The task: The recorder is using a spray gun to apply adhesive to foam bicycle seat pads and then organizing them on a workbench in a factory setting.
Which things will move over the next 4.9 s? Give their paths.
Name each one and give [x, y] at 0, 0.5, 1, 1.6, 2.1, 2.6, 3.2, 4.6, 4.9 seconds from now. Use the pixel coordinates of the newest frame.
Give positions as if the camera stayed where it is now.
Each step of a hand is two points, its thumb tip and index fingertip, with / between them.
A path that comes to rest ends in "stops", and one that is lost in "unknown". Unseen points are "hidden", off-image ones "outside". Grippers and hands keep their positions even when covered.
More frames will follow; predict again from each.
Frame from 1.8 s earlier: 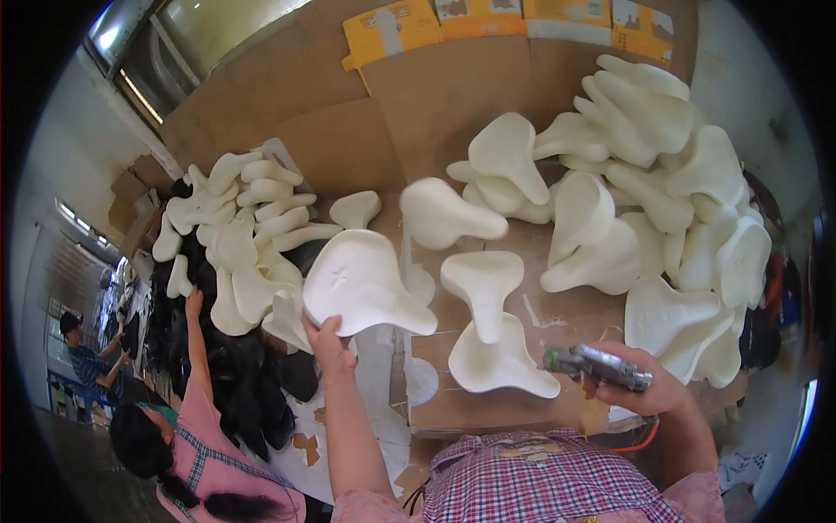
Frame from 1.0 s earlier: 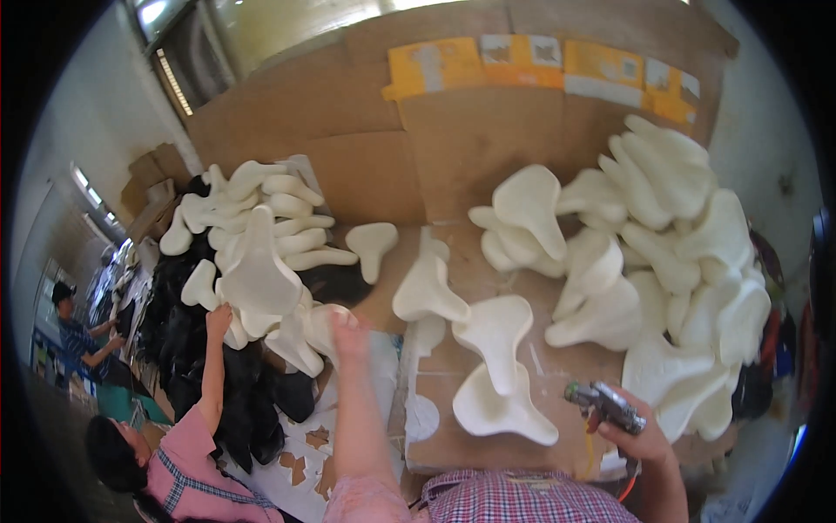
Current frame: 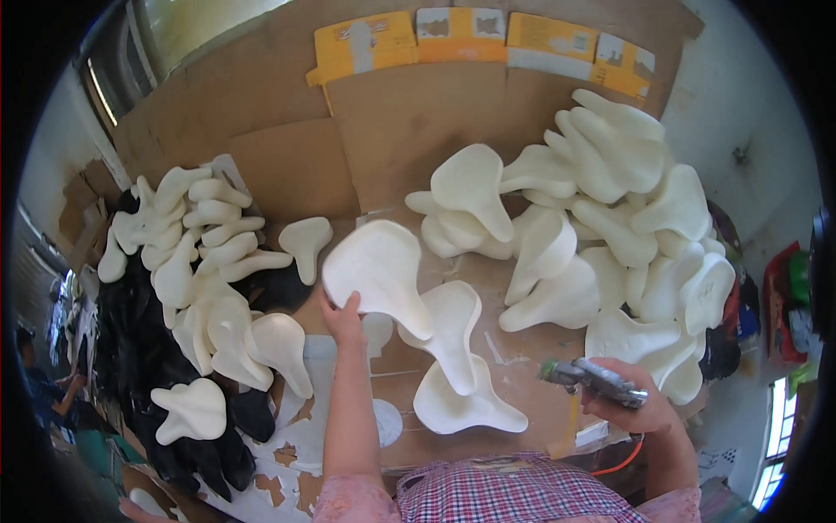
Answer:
metal spray gun: [596, 380] [616, 409] [643, 429] [601, 397] [574, 402] [545, 418] [644, 430] [588, 395] [616, 390]
white foam seat pad: [376, 272] [207, 269] [201, 302] [201, 302] [201, 302] [201, 302] [201, 302] hidden hidden
white foam seat pad: [448, 324] [448, 324] [422, 296] [336, 324] stops
white foam seat pad: [461, 403] [461, 403] [461, 403] [461, 403] [466, 411] [403, 414] [454, 319] hidden hidden
white foam seat pad: [472, 186] [472, 186] [472, 186] [472, 186] [472, 186] [472, 186] [472, 186] [391, 299] [381, 335]
left hand: [354, 294]/[325, 282] [313, 301]/[325, 303] [405, 312]/[388, 300] [447, 322]/[440, 316] [464, 385]/[466, 358] [376, 424]/[362, 407] [420, 343]/[409, 319] [355, 341]/[333, 315] [350, 361]/[332, 338]
right hand: [587, 413]/[583, 369] [609, 439]/[610, 393] [632, 460]/[633, 419] [595, 421]/[593, 385] [571, 426]/[565, 396] [544, 440]/[534, 410] [627, 461]/[632, 420] [582, 423]/[574, 381] [606, 423]/[600, 372]

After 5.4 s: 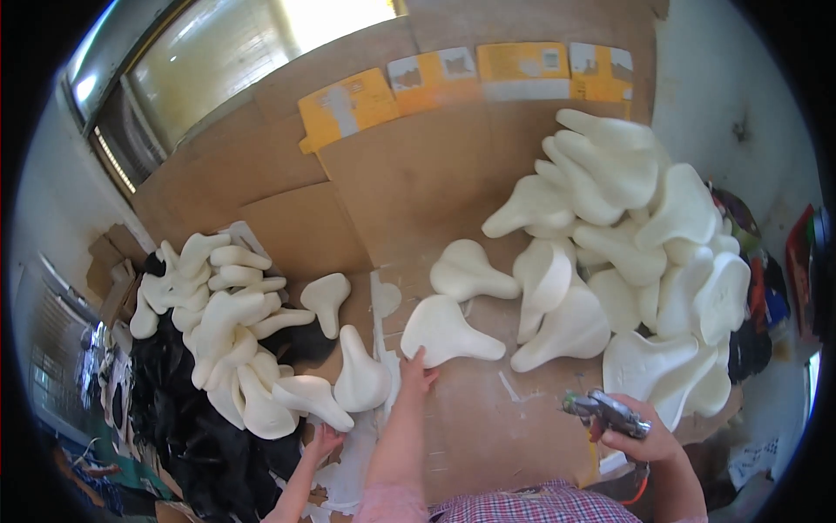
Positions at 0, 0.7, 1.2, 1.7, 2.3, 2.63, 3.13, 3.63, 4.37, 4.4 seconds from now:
metal spray gun: [607, 412] [621, 383] [581, 376] [563, 374] [598, 428] [631, 469] [653, 440] [681, 439] [647, 443] [649, 443]
white foam seat pad: [447, 333] [381, 345] [308, 354] stops
white foam seat pad: [468, 272] [468, 272] [468, 272] [448, 250] [454, 381] [462, 389] [236, 367] hidden hidden hidden
white foam seat pad: [543, 281] [543, 281] [543, 281] [543, 281] [543, 281] [543, 281] [543, 281] [510, 333] [228, 402] [228, 402]
left hand: [424, 343]/[422, 345] [356, 363]/[340, 353] [448, 284]/[444, 289] [443, 280]/[413, 273] [427, 394]/[411, 382] [434, 405]/[421, 390] [435, 336]/[456, 347] [476, 350]/[464, 321] [479, 364]/[457, 341] [509, 361]/[487, 333]
right hand: [603, 443]/[595, 404] [620, 413]/[614, 371] [576, 393]/[571, 369] [564, 391]/[556, 369] [593, 455]/[587, 413] [628, 486]/[625, 446] [646, 465]/[648, 425] [668, 471]/[671, 426] [641, 468]/[642, 429] [639, 469]/[639, 430]

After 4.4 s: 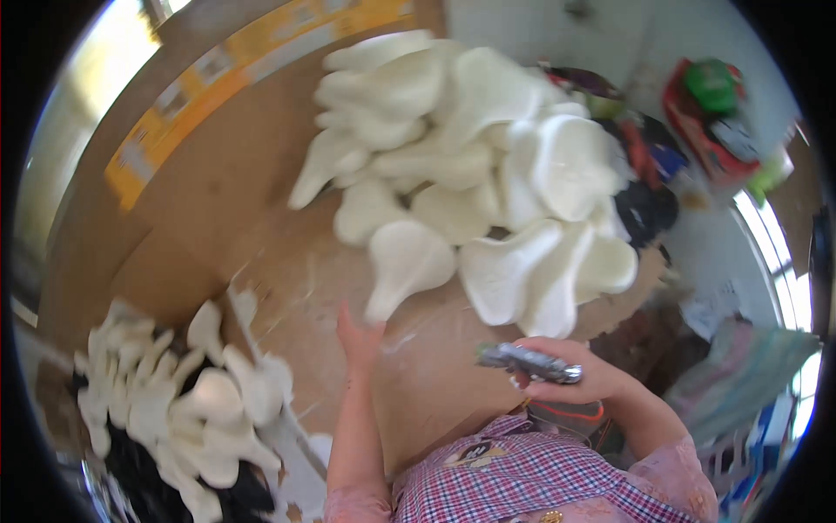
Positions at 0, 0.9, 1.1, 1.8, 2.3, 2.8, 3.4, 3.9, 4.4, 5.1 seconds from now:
metal spray gun: [530, 363] [490, 402] [495, 405] [526, 343] [515, 311] [485, 360] [477, 379] [495, 313] [512, 337] [539, 378]
white foam seat pad: [408, 263] [327, 381] [326, 386] [221, 425] stops
white foam seat pad: [368, 212] [368, 212] [368, 212] [368, 212] [364, 207] [314, 344] [278, 451] [294, 458] stops
white foam seat pad: hidden hidden hidden hidden hidden hidden hidden [393, 255] [405, 270] [319, 370]
left hand: [374, 319]/[340, 300] [294, 378]/[292, 377] [326, 412]/[303, 391] [273, 351]/[271, 358] [383, 239]/[367, 217] [331, 381]/[306, 361] [282, 485]/[274, 470] [336, 352]/[318, 349] [389, 267]/[398, 271] [300, 398]/[292, 377]
right hand: [530, 397]/[512, 352] [506, 435]/[473, 398] [502, 433]/[475, 396] [527, 375]/[508, 331] [519, 340]/[505, 304] [495, 393]/[468, 354] [478, 411]/[463, 372] [495, 337]/[481, 308] [520, 366]/[494, 335] [545, 411]/[517, 367]

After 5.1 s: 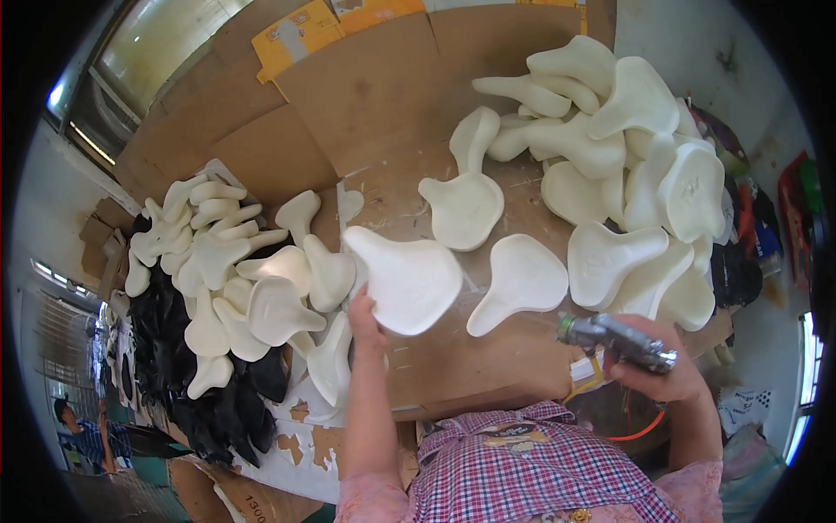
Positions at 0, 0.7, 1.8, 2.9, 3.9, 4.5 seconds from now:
metal spray gun: [619, 341] [667, 315] [648, 219] [629, 234] [601, 370] [621, 385]
white foam seat pad: [405, 278] [239, 250] [239, 250] [239, 250] hidden hidden
white foam seat pad: [520, 281] [484, 240] [211, 323] stops
white foam seat pad: [464, 209] [464, 209] [424, 187] [426, 339] [387, 305] [411, 290]
white foam seat pad: [473, 137] [473, 137] [473, 137] [447, 214] [233, 280] [233, 280]
left hand: [370, 301]/[370, 281] [461, 261]/[451, 242] [407, 223]/[405, 219] [434, 247]/[422, 233] [380, 312]/[360, 295] [398, 292]/[382, 281]
right hand: [612, 376]/[605, 323] [660, 349]/[658, 297] [652, 248]/[638, 208] [630, 270]/[619, 221] [596, 412]/[593, 353] [609, 427]/[613, 364]

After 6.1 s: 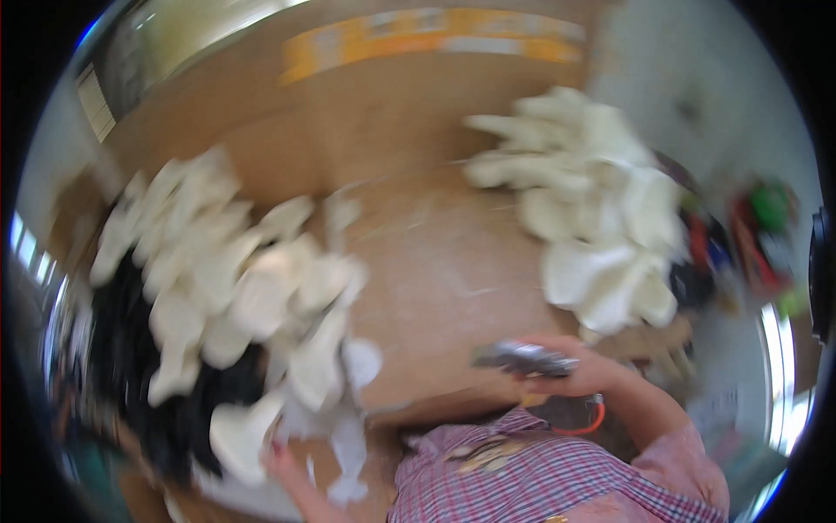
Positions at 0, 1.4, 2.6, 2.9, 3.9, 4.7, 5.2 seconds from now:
metal spray gun: [526, 360] [632, 310] [589, 226] [619, 258] [608, 300] [612, 293] [652, 281]
white foam seat pad: [246, 435] [256, 472] stops
white foam seat pad: [579, 269] [580, 281] [408, 314] [479, 253] [288, 210] [288, 210] hidden
white foam seat pad: [615, 295] [620, 242] [577, 252] [577, 252] [502, 303] [475, 264] [341, 110]
left hand: [271, 445]/[268, 440] [544, 306]/[542, 285] [365, 370]/[339, 349] [399, 314]/[368, 290] [443, 291]/[422, 298] [418, 328]/[403, 312] [485, 257]/[480, 242]
right hand: [526, 391]/[507, 351] [634, 319]/[623, 315] [597, 247]/[574, 221] [631, 279]/[607, 249] [609, 323]/[598, 291] [616, 319]/[602, 290] [656, 299]/[643, 277]

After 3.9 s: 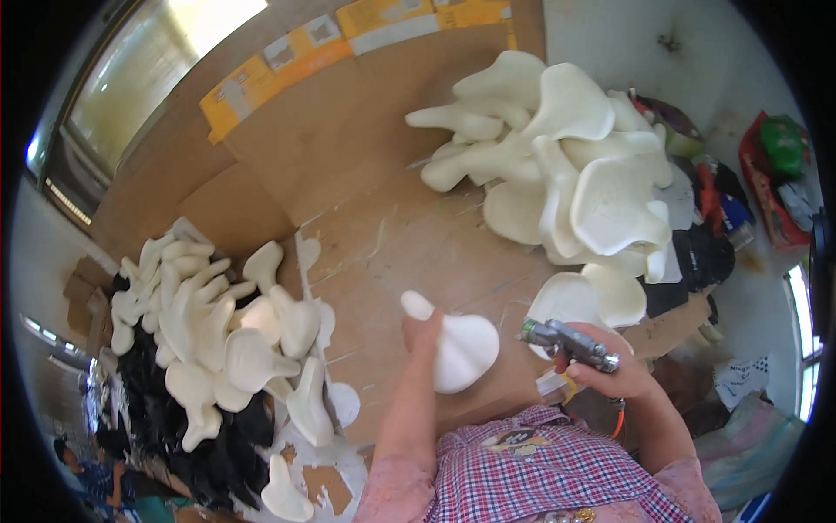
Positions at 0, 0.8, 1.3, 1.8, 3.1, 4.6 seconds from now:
metal spray gun: [572, 345] [572, 342] [637, 315] [627, 332] [690, 229] [502, 308]
white foam seat pad: [456, 345] [402, 324] [193, 254] hidden hidden hidden
white foam seat pad: [564, 307] [564, 307] [564, 307] [494, 305] [207, 313] [207, 313]
white foam seat pad: [515, 212] [515, 212] [515, 212] [515, 212] [517, 194] [428, 224]
left hand: [427, 310]/[410, 318] [404, 354]/[390, 337] [453, 279]/[449, 261] [446, 323]/[436, 311] [494, 206]/[480, 198] [306, 299]/[296, 290]
right hand: [569, 375]/[560, 332] [572, 378]/[560, 336] [636, 344]/[627, 306] [630, 366]/[620, 318] [674, 220]/[683, 220] [498, 340]/[485, 288]

